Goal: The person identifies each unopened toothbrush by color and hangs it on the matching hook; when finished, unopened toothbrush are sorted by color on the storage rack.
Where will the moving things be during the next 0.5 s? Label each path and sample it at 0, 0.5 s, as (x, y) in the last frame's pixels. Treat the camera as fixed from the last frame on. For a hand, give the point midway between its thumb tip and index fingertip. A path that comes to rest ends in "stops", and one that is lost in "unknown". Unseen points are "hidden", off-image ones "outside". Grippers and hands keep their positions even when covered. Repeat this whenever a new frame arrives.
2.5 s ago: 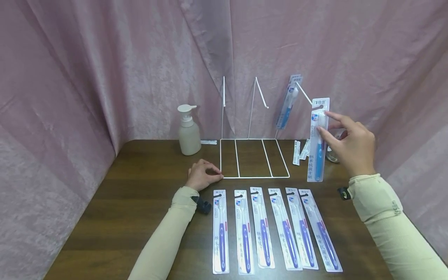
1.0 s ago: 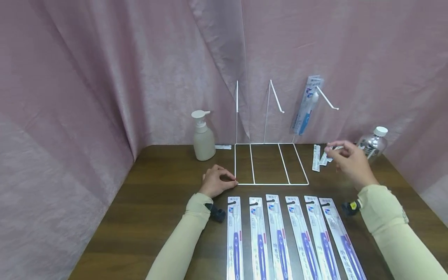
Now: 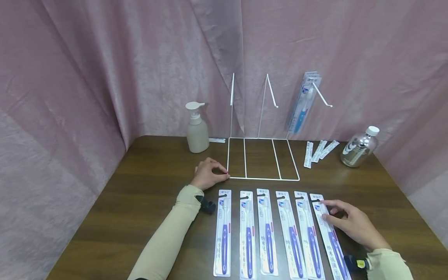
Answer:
packaged purple toothbrush: (330, 237) (314, 184)
right hand: (318, 209) (310, 161)

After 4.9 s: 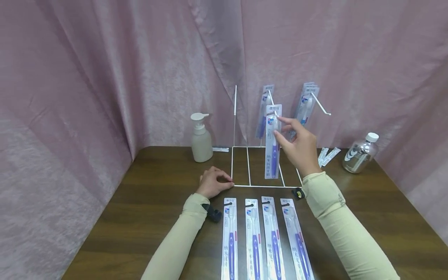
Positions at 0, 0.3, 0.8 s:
packaged purple toothbrush: (273, 142) (266, 124) (266, 115)
right hand: (274, 124) (270, 111) (272, 107)

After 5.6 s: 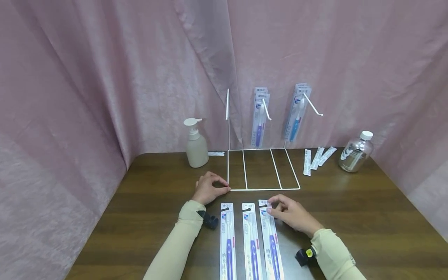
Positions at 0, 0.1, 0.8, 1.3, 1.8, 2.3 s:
packaged purple toothbrush: (271, 242) (271, 243) (271, 236) (274, 160) (262, 142) (260, 126)
right hand: (265, 206) (265, 211) (261, 204) (273, 144) (264, 125) (261, 110)

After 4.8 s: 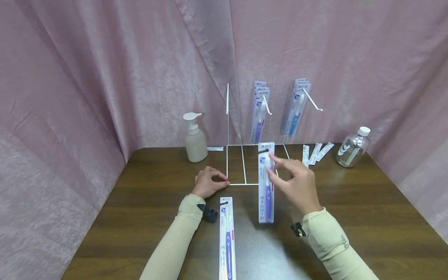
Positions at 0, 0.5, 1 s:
packaged purple toothbrush: (266, 183) (268, 146) (262, 130)
right hand: (267, 163) (272, 127) (264, 116)

